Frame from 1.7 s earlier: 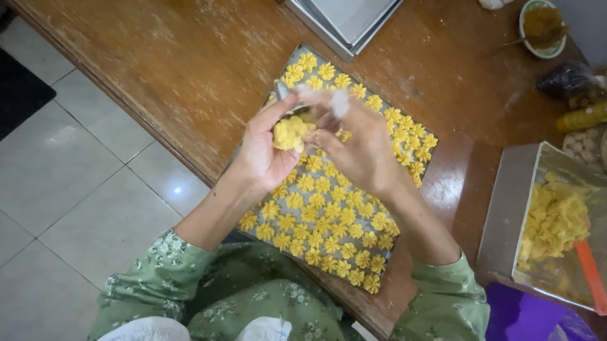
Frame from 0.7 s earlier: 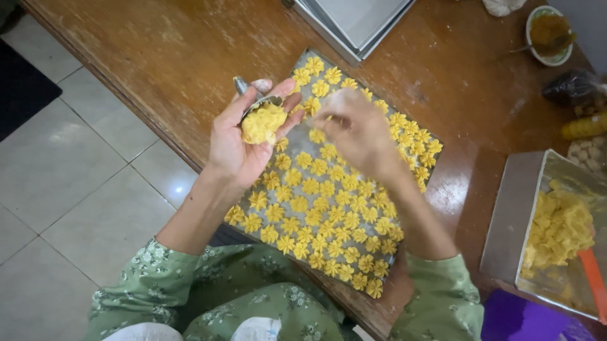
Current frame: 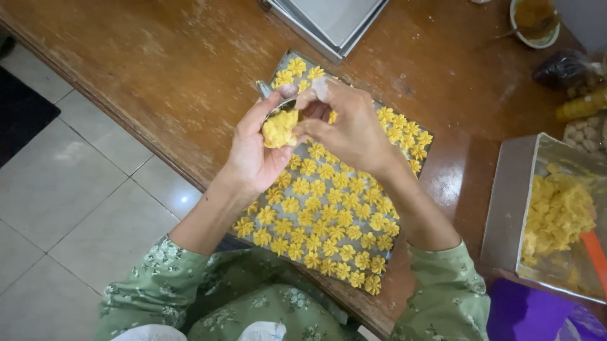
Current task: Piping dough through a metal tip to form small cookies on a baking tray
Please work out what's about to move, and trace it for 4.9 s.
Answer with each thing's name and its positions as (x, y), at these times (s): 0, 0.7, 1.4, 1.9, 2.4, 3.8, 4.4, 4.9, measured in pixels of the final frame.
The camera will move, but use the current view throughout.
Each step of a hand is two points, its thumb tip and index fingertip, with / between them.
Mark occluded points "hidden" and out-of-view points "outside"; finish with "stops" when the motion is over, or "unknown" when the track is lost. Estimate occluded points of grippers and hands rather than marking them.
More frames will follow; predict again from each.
metal piping tip filled with yellow dough: (279, 119) (246, 116) (247, 118) (245, 119) (252, 119) (290, 127) (279, 122) (276, 120)
left hand: (275, 97)/(289, 92) (237, 93)/(260, 86) (237, 94)/(258, 86) (235, 94)/(256, 87) (241, 93)/(263, 82) (288, 130)/(286, 119) (282, 128)/(280, 118) (280, 125)/(277, 113)
right hand: (291, 130)/(297, 109) (320, 130)/(308, 135) (324, 120)/(313, 129) (326, 124)/(322, 137) (297, 115)/(292, 111) (286, 133)/(286, 123) (293, 126)/(286, 125) (290, 125)/(276, 121)

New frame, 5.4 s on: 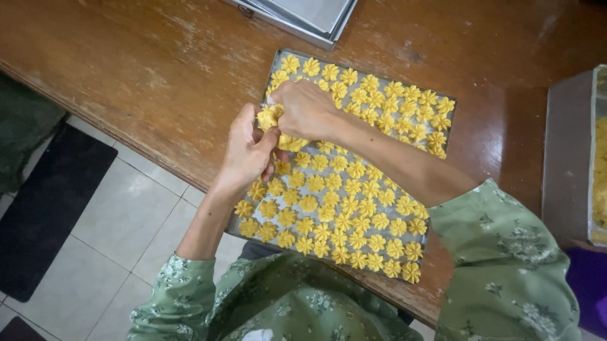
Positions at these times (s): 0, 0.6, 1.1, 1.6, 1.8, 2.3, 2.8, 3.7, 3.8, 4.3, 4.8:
metal piping tip filled with yellow dough: (276, 124) (300, 111) (354, 164) (351, 152) (340, 148) (327, 148) (336, 129) (301, 143) (301, 142) (297, 139) (296, 137)
left hand: (277, 129)/(274, 118) (275, 126)/(282, 117) (345, 150)/(357, 142) (339, 139)/(350, 134) (332, 136)/(344, 130) (318, 135)/(335, 133) (312, 107)/(333, 88) (293, 139)/(289, 101) stops
right hand: (290, 126)/(272, 122) (306, 108)/(294, 104) (354, 159)/(363, 151) (363, 152)/(348, 127) (335, 165)/(340, 131) (325, 167)/(322, 166) (327, 156)/(331, 115) (303, 146)/(293, 135) (304, 142)/(294, 136) (310, 138)/(296, 141) (311, 140)/(303, 141)

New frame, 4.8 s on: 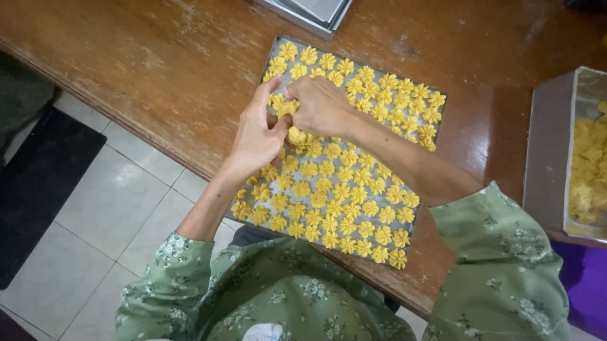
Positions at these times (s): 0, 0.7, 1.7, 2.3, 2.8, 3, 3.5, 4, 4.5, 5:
metal piping tip filled with yellow dough: (291, 118) (297, 109) (346, 149) (322, 175) (324, 186) (326, 187) (314, 161) (319, 132) (329, 133) (302, 89)
left hand: (288, 116)/(282, 78) (291, 112)/(285, 74) (339, 136)/(349, 134) (315, 154)/(325, 151) (318, 167)/(329, 164) (320, 166)/(332, 163) (303, 141)/(317, 135) (310, 113)/(327, 115) (328, 113)/(339, 97) (295, 99)/(289, 79)
right hand: (306, 123)/(297, 124) (306, 125)/(290, 116) (361, 151)/(350, 122) (341, 127)/(330, 130) (330, 125)/(317, 122) (327, 125)/(313, 120) (325, 109)/(316, 99) (328, 153)/(322, 151) (324, 160)/(326, 108) (297, 113)/(284, 78)

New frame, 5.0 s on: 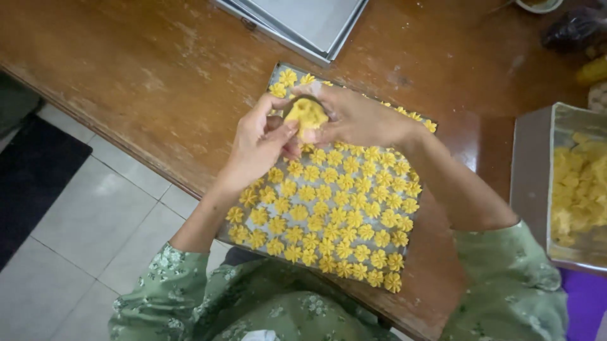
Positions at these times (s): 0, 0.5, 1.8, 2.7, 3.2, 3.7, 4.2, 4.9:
metal piping tip filled with yellow dough: (305, 115) (302, 120) (296, 117) (312, 101) (367, 187) (374, 198) (357, 184) (355, 185)
left hand: (297, 124)/(292, 104) (295, 113)/(295, 107) (293, 117)/(293, 112) (309, 102)/(306, 107) (353, 168)/(369, 159) (371, 182)/(373, 183) (353, 162)/(366, 165) (348, 156)/(365, 165)
right hand: (301, 139)/(289, 104) (304, 124)/(302, 120) (308, 121)/(295, 116) (316, 103)/(324, 104) (369, 179)/(366, 173) (402, 194)/(384, 179) (368, 208)/(365, 161) (357, 225)/(365, 208)

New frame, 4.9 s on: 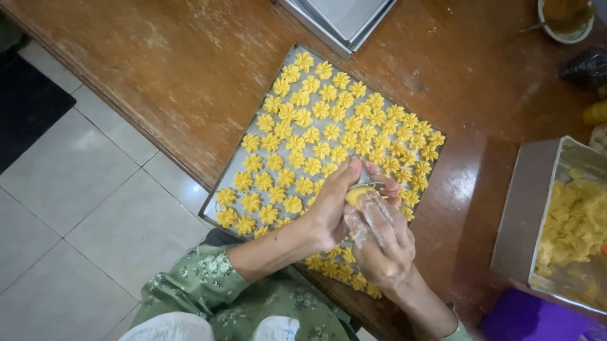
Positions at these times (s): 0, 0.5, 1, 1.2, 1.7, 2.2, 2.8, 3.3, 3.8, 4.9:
metal piping tip filled with yellow dough: (361, 190) (278, 152) (212, 116) (220, 113) (241, 119) (234, 117) (231, 115) (275, 119) (311, 132) (311, 125)
baking tray of yellow flower cookies: (325, 171) (325, 171) (325, 171) (325, 171) (338, 176) stops
left hand: (360, 159)/(377, 172) (265, 116)/(292, 123) (189, 89)/(218, 96) (201, 86)/(225, 94) (229, 92)/(249, 97) (221, 89)/(237, 93) (212, 93)/(237, 84) (262, 93)/(281, 85) (309, 102)/(327, 103) (314, 96)/(337, 98)
right hand: (355, 231)/(367, 216) (468, 217)/(458, 200) (456, 202)/(456, 195) (450, 197)/(453, 184) (463, 188)/(456, 174) (410, 174)/(413, 163) (307, 149)/(315, 154) (318, 139)/(321, 137) (310, 157)/(304, 149) (300, 151)/(315, 96)

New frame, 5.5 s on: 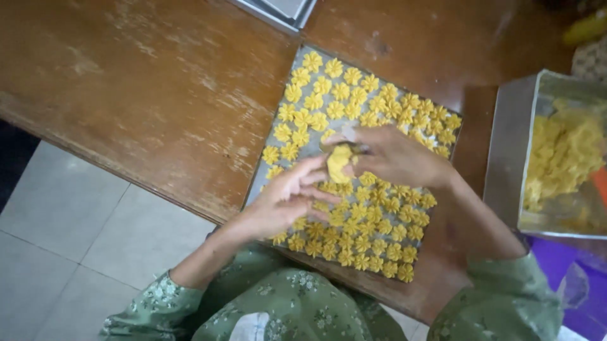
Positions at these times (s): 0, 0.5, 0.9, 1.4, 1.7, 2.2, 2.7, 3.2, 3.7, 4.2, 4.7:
metal piping tip filled with yellow dough: (341, 159) (315, 135) (313, 138) (307, 139) (307, 137) (307, 137) (386, 135) (409, 177) (408, 188) (433, 191) (424, 188)
left hand: (312, 205)/(331, 154) (300, 146)/(305, 127) (300, 150)/(307, 133) (300, 151)/(306, 136) (301, 149)/(306, 134) (301, 150)/(306, 135) (320, 140)/(323, 113) (372, 168)/(378, 149) (394, 192)/(393, 170) (422, 192)/(423, 172) (411, 191)/(410, 172)
right hand: (333, 167)/(325, 143) (324, 142)/(313, 135) (321, 136)/(310, 128) (317, 132)/(304, 128) (315, 131)/(304, 127) (315, 131)/(304, 126) (365, 131)/(372, 120) (388, 171)/(395, 157) (401, 172)/(414, 173) (459, 180)/(439, 178) (450, 170)/(438, 172)

